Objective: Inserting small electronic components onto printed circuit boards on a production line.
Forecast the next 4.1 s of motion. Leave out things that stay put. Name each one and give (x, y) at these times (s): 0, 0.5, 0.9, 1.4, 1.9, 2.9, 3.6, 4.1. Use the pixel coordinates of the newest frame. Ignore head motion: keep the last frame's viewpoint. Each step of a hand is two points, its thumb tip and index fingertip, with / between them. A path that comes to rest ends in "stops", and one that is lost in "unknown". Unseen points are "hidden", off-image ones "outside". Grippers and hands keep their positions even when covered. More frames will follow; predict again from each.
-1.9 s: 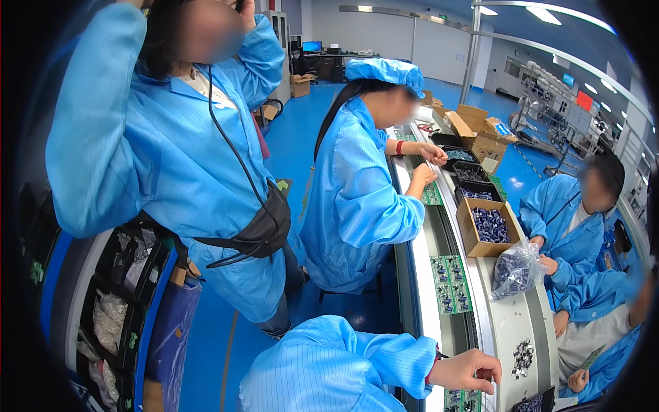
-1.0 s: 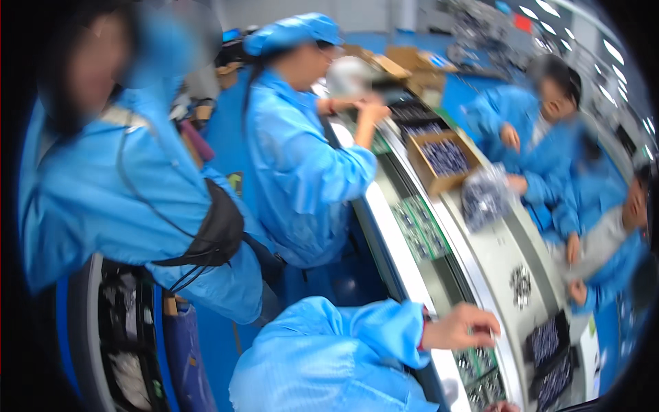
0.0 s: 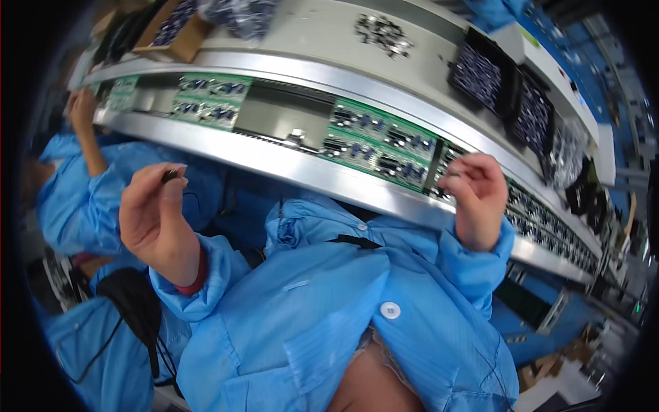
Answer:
small black transistor with metal tab: (170, 175) (323, 124) (345, 93) hidden hidden (342, 100) (345, 101) hidden
small black transistor with metal tab: (452, 174) (465, 176) (459, 171) (459, 168) (458, 157) (435, 131) (435, 136) hidden
left hand: (183, 182)/(175, 167) (315, 129)/(320, 116) (335, 92)/(339, 90) (334, 95)/(335, 97) (336, 97)/(338, 99) (331, 99)/(339, 94) (359, 65)/(366, 66) (371, 45)/(374, 47)
right hand: (449, 182)/(463, 156) (454, 183)/(464, 170) (461, 180)/(468, 168) (461, 174)/(471, 160) (457, 164)/(467, 151) (441, 138)/(442, 132) (448, 143)/(451, 137) (421, 55)/(414, 49)

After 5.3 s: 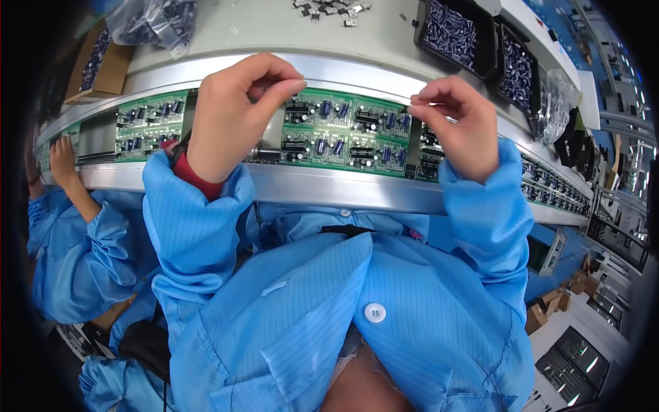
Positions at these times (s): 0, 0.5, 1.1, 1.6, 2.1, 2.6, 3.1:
small black transistor with metal tab: (304, 82) (322, 87) (320, 92) (306, 92) (308, 85) stops
small black transistor with metal tab: (412, 103) (397, 106) (396, 106) (419, 98) (406, 110) (397, 112) (394, 117)
left hand: (293, 88)/(292, 80) (322, 90)/(321, 86) (317, 96)/(317, 88) (299, 87)/(294, 93) (299, 89)/(295, 92) (301, 89)/(296, 93) (300, 82)/(296, 83)
right hand: (418, 111)/(418, 94) (405, 110)/(407, 101) (408, 110)/(409, 104) (420, 107)/(428, 101) (409, 117)/(415, 112) (401, 121)/(405, 113) (399, 126)/(404, 117)

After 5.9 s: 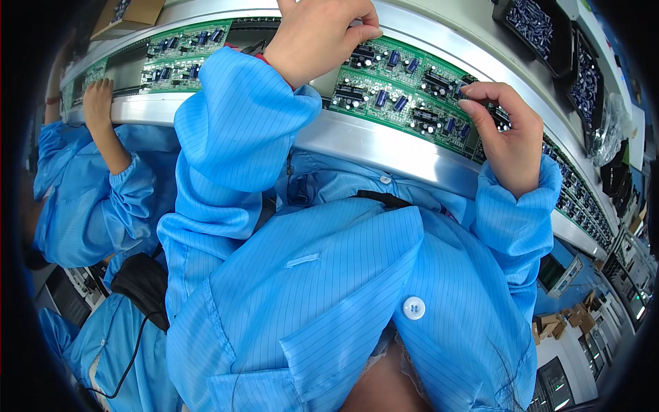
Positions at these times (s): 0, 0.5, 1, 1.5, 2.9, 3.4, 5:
small black transistor with metal tab: (461, 95) (462, 97) (463, 101) (461, 101) hidden (469, 79) hidden
small black transistor with metal tab: hidden hidden hidden hidden hidden (469, 52) (457, 69)
left hand: (375, 36)/(368, 35) (374, 37)/(368, 36) (373, 40)/(367, 39) (372, 44)/(367, 45) outside outside unknown
right hand: (465, 107)/(470, 95) (466, 108)/(472, 96) (466, 114)/(471, 102) (463, 114)/(469, 102) outside (485, 63)/(482, 51) (468, 65)/(464, 52)

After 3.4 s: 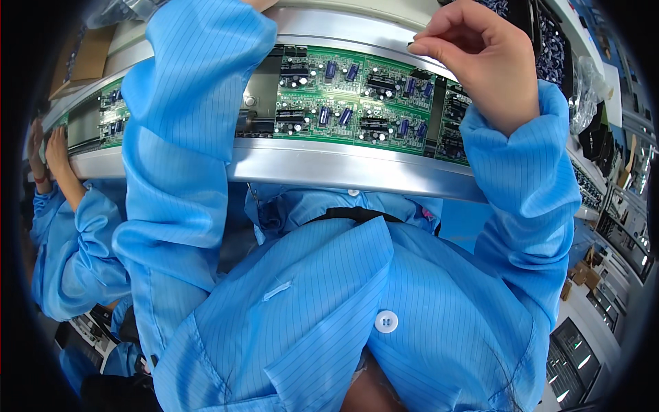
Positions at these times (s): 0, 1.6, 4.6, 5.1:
small black transistor with metal tab: (413, 43) (404, 64) (412, 59) (407, 65)
right hand: (433, 52)/(427, 39) (416, 58)/(409, 44) (435, 62)/(429, 57) (423, 63)/(414, 52)

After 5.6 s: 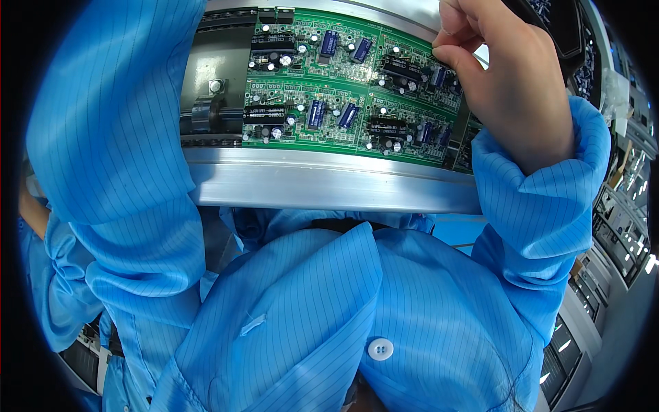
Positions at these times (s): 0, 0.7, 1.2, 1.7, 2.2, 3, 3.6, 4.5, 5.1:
small black transistor with metal tab: hidden hidden hidden hidden hidden outside (429, 43) (427, 42) (423, 40)
right hand: (456, 47)/(459, 43) (443, 51)/(449, 39) (450, 55)/(451, 39) (459, 51)/(465, 36) outside outside (449, 41)/(445, 30) (442, 34)/(445, 28) (440, 35)/(450, 37)

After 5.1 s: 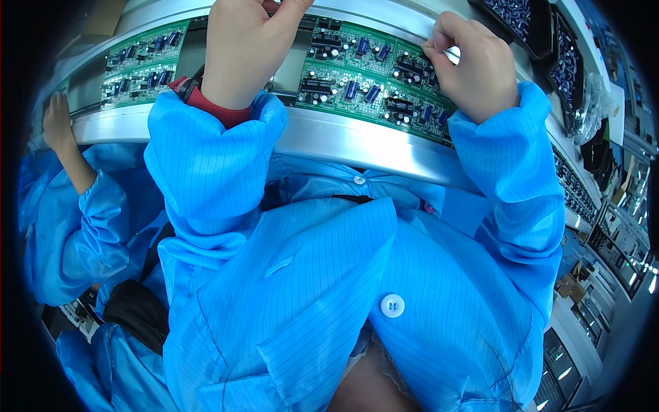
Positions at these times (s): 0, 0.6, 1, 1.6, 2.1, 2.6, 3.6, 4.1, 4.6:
small black transistor with metal tab: hidden hidden outside (485, 54) (494, 114) (491, 118) (485, 108) (481, 101) (446, 50)
left hand: outside outside (293, 13)/(298, 0) (343, 4)/(341, 6) (334, 18)/(333, 19) (337, 24)/(335, 27) (340, 28)/(339, 31) (341, 30)/(340, 33) (345, 23)/(337, 25)
right hand: (437, 45)/(443, 45) outside outside (490, 55)/(493, 43) (498, 118)/(513, 102) (499, 114)/(513, 108) (493, 107)/(506, 103) (487, 102)/(501, 96) (450, 62)/(456, 50)

